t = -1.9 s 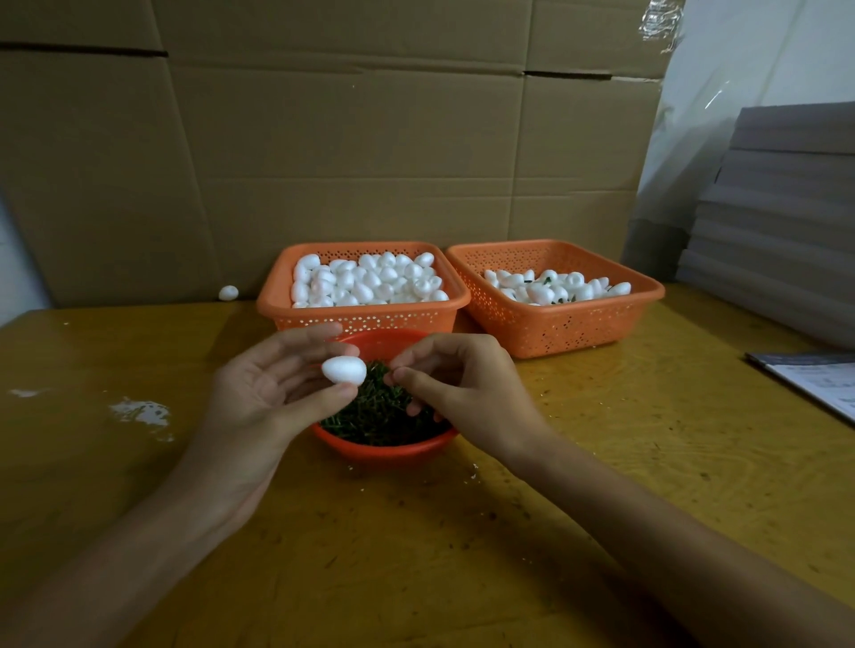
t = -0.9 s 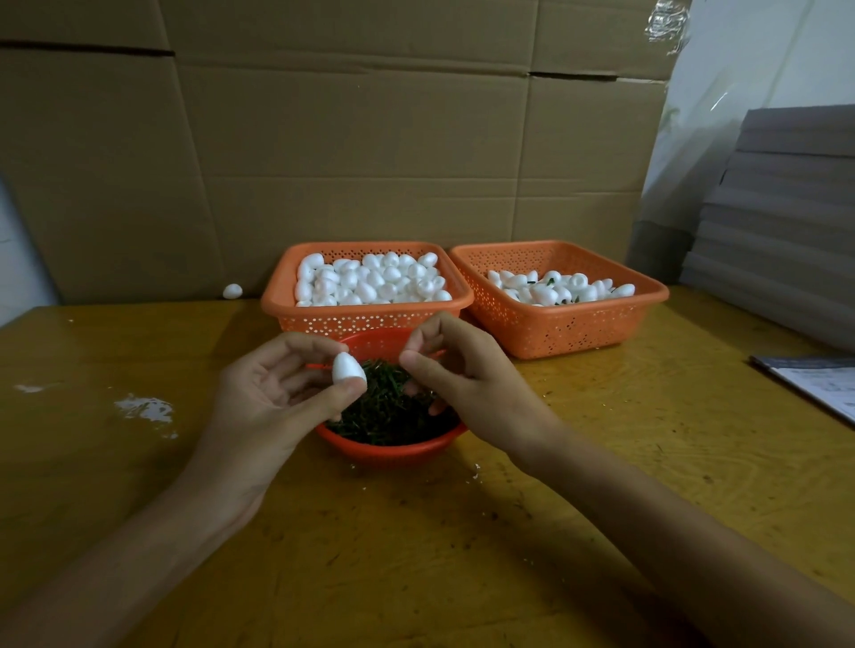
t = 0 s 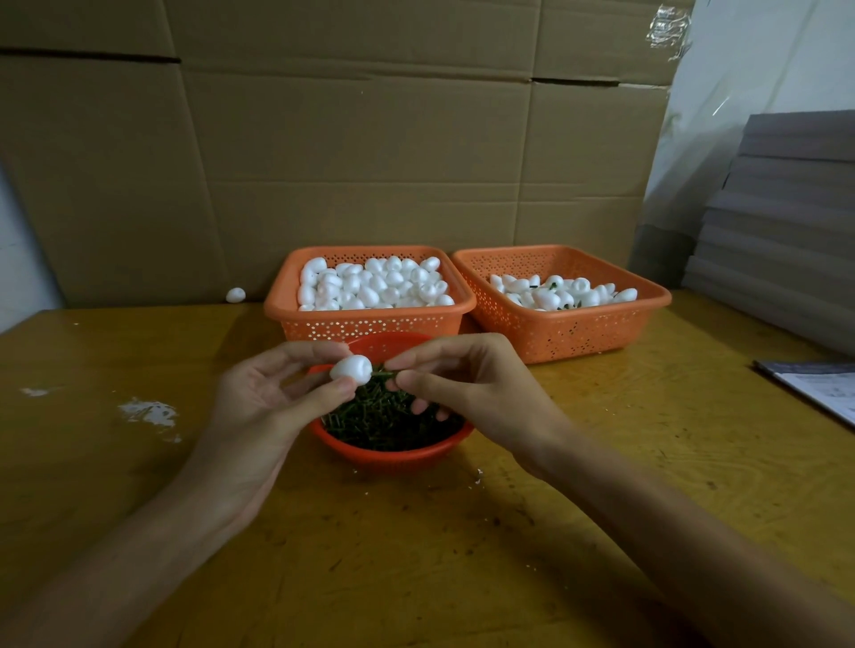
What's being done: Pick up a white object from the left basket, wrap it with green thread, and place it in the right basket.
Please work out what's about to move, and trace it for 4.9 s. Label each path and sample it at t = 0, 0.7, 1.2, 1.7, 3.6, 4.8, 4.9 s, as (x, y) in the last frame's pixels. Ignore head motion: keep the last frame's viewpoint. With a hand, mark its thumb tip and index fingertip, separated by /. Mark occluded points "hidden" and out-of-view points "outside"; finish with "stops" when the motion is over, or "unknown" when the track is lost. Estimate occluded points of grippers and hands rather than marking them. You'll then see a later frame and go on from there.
white foam egg: (351, 370) (356, 371) (359, 382) (367, 393) hidden hidden hidden
short green stem: (385, 373) (383, 376) (382, 379) (389, 392) hidden hidden hidden
left hand: (348, 389)/(345, 350) (353, 393)/(360, 351) (361, 402)/(365, 360) (371, 417)/(372, 362) (397, 289)/(374, 323) (379, 416)/(382, 376) (377, 412)/(379, 363)
right hand: (406, 379)/(394, 366) (412, 362)/(408, 357) (403, 381)/(402, 374) (402, 393)/(400, 390) (391, 410)/(383, 411) (417, 420)/(399, 415) (418, 412)/(404, 403)

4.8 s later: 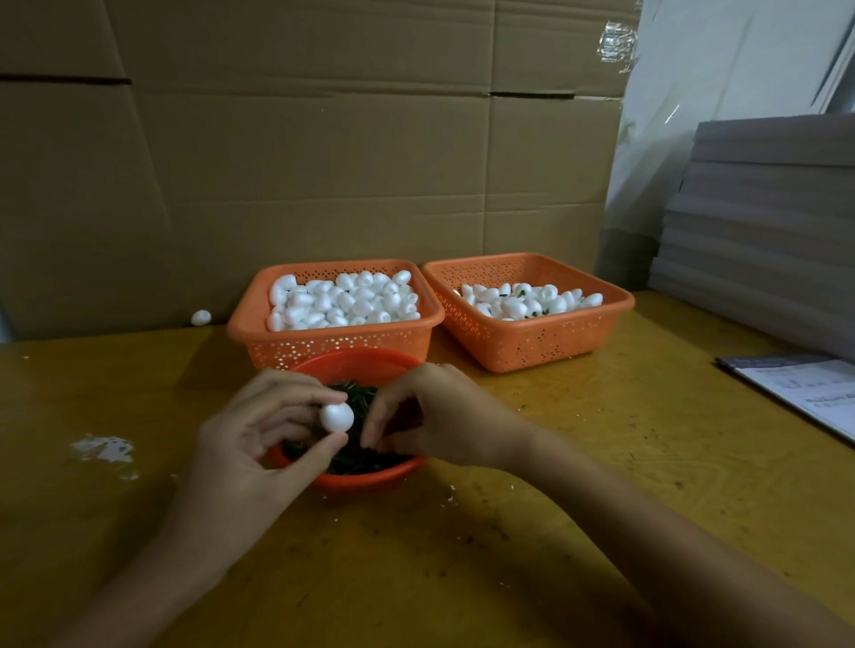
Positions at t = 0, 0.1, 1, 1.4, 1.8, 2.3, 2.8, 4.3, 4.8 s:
left hand: (343, 440)/(344, 399) (341, 437)/(341, 386) (335, 422)/(331, 392) (332, 419)/(314, 403) (342, 447)/(320, 419) (337, 437)/(318, 400) (338, 444)/(335, 398) (342, 444)/(348, 407) (347, 445)/(352, 406)
right hand: (386, 440)/(367, 436) (388, 431)/(373, 423) (404, 386)/(393, 340) (407, 381)/(396, 340) (400, 364)/(388, 333) (396, 386)/(391, 349) (376, 385)/(371, 357) (416, 433)/(403, 421) (395, 454)/(376, 453)

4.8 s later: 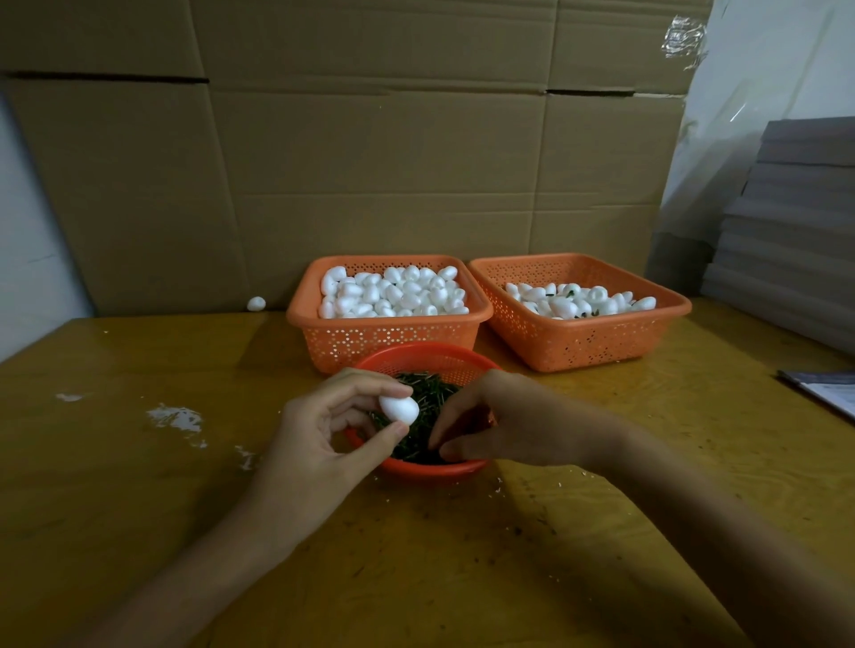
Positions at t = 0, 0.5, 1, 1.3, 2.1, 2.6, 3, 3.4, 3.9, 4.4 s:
white foam egg: (399, 409) (388, 397) (386, 397) (390, 406) (584, 257) hidden hidden hidden hidden hidden
short green stem: hidden (434, 389) (433, 383) (417, 405) (593, 269) hidden hidden hidden hidden hidden
left hand: (404, 429)/(411, 391) (401, 413)/(393, 381) (394, 411)/(381, 387) (404, 422)/(392, 392) (441, 474)/(435, 463) (434, 465)/(438, 444) (393, 418)/(405, 402) (396, 418)/(384, 392) (378, 341)/(367, 309) (398, 298)/(377, 306)
right hand: (445, 442)/(427, 440) (449, 392)/(442, 390) (446, 389)/(447, 382) (429, 409)/(431, 401) (598, 287)/(600, 271) (437, 370)/(443, 379) (401, 429)/(396, 395) (404, 426)/(405, 408) (408, 420)/(411, 414) (406, 423)/(410, 418)

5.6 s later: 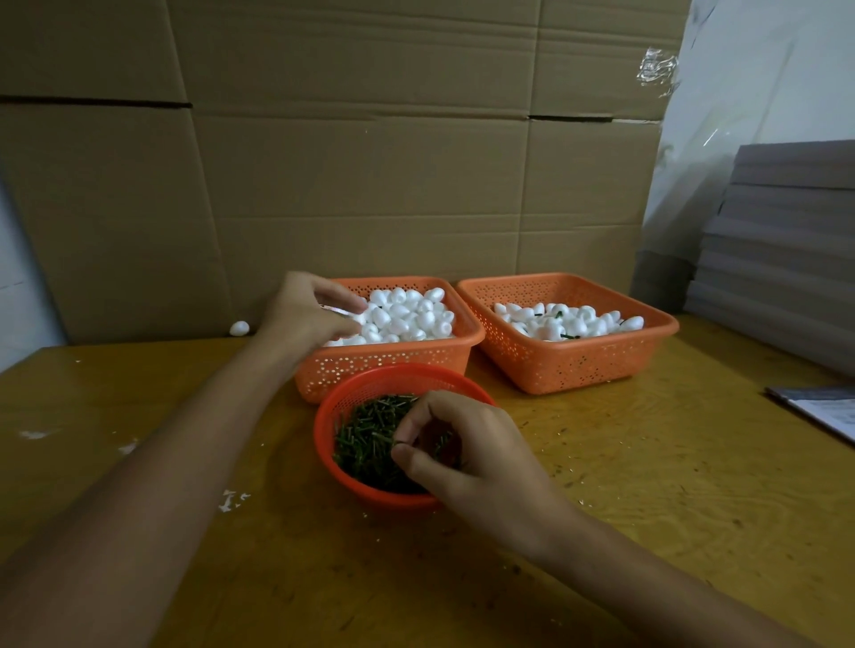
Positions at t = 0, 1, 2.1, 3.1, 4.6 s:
white foam egg: hidden (376, 395) (383, 413) (378, 397) hidden
left hand: (355, 332)/(360, 311) (394, 409)/(384, 367) (401, 440)/(400, 401) (377, 394)/(370, 376) (433, 453)/(434, 484)
right hand: (398, 449)/(402, 446) (440, 410)/(447, 439) (430, 414)/(457, 444) (433, 423)/(425, 415) (559, 335)/(558, 318)

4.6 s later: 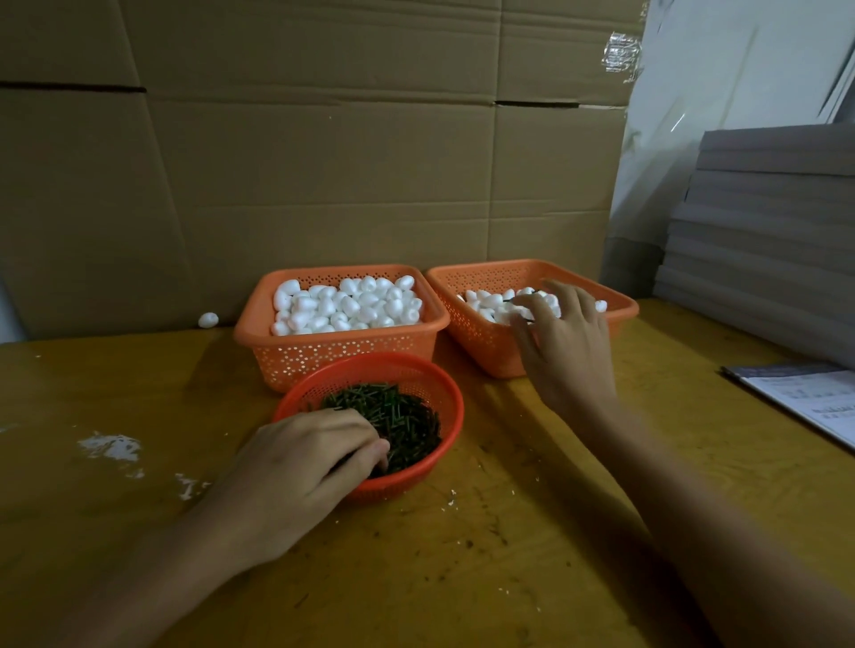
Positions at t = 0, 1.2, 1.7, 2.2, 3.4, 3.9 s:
left hand: (384, 435)/(391, 466) (357, 395)/(368, 372) unknown
right hand: (519, 319)/(520, 303) (389, 409)/(390, 407) (382, 427)/(382, 424) (378, 431)/(377, 427) (385, 394)/(369, 371) (382, 382)/(387, 379)

